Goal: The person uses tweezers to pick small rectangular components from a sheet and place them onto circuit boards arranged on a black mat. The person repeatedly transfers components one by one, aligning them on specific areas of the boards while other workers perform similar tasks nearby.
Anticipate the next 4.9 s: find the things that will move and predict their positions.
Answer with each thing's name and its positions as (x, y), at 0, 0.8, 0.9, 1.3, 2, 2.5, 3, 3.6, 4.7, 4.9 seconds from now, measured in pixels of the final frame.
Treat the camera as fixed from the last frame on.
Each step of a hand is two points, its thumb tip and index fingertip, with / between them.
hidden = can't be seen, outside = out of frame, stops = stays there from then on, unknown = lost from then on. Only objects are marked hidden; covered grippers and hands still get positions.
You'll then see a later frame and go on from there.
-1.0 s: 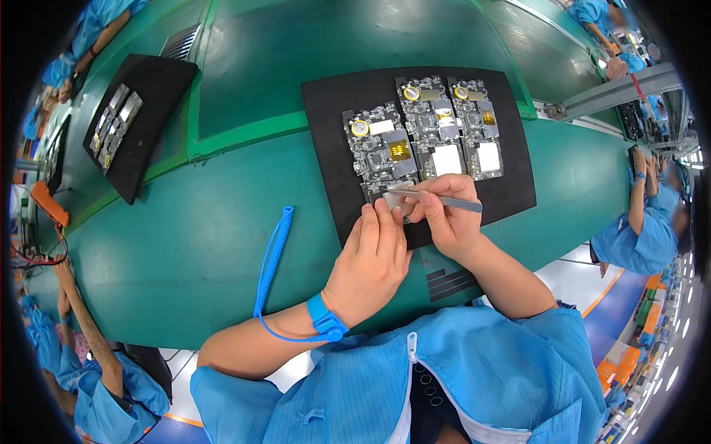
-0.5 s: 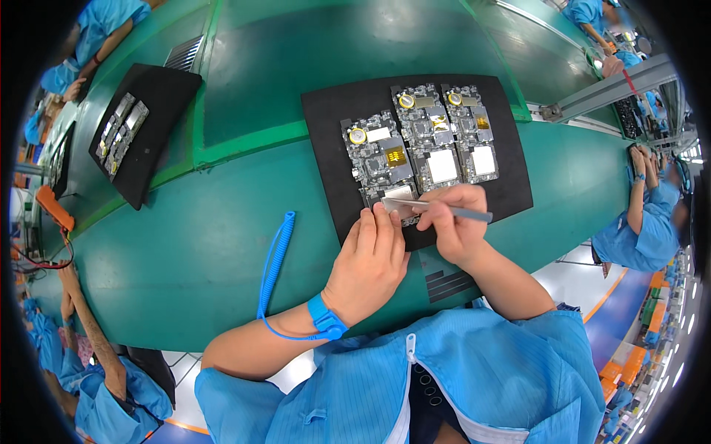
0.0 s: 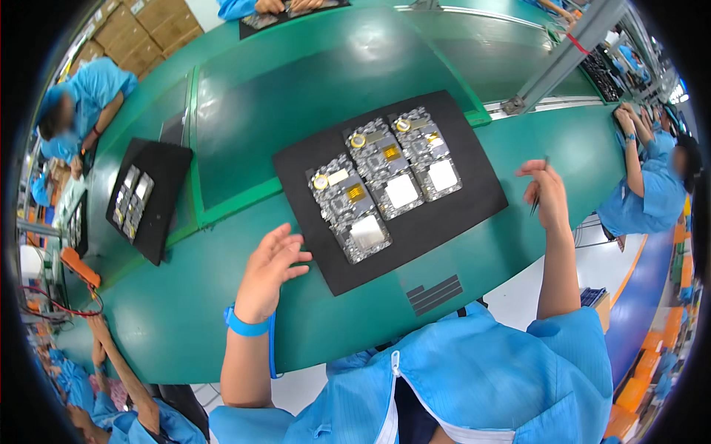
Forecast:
metal tweezers: (540, 189) (547, 153) (532, 156) (464, 172) (534, 124) (506, 138) (368, 214) (366, 218) (367, 156) (355, 124)
black mat with three circuit boards: (389, 189) (488, 151) (490, 147) (524, 135) (575, 116) stops
small black adhesive piece: hidden hidden hidden hidden hidden hidden hidden (332, 241) (337, 175) (338, 171)
left hand: (291, 243)/(285, 226) (408, 183)/(421, 178) (394, 193)/(408, 179) (298, 220)/(306, 213) (313, 226)/(323, 204) (322, 236)/(322, 199) (325, 252)/(329, 205) unknown
right hand: (534, 167)/(526, 163) (545, 163)/(551, 161) (488, 164)/(498, 157) (472, 180)/(482, 159) (541, 126)/(547, 124) (514, 138)/(512, 123) (363, 198)/(366, 208) (356, 214)/(368, 214) (368, 142)/(369, 146) (363, 108)/(363, 117)

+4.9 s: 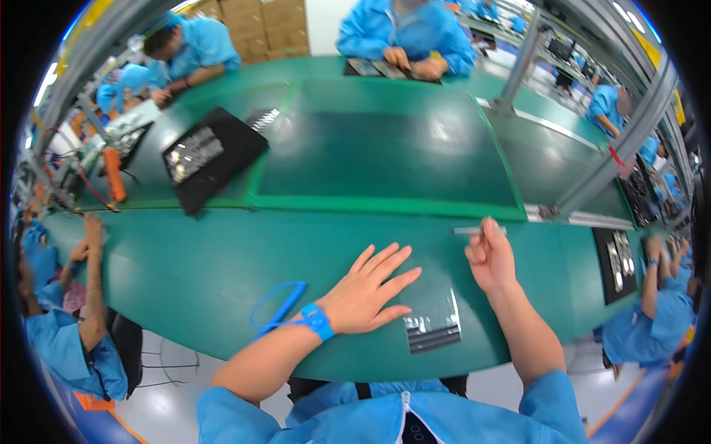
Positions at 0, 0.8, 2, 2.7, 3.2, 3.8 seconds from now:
metal tweezers: (478, 231) (475, 247) (498, 237) (506, 237) (500, 239) (513, 233)
black mat with three circuit boards: (392, 71) (392, 71) (392, 71) (392, 71) (363, 143) (392, 221)
small black adhesive piece: (451, 268) (449, 254) (480, 238) (483, 239) (470, 243) (485, 235)
left hand: (404, 309)/(415, 270) (335, 276)/(328, 273) (397, 288)/(383, 289) (374, 215)/(366, 206) (343, 179)/(336, 178) (360, 281)/(371, 273)
right hand: (491, 220)/(487, 227) (485, 233)/(481, 242) (509, 227)/(505, 229) (517, 224)/(513, 229) (511, 225)/(507, 231) (525, 222)/(520, 226)

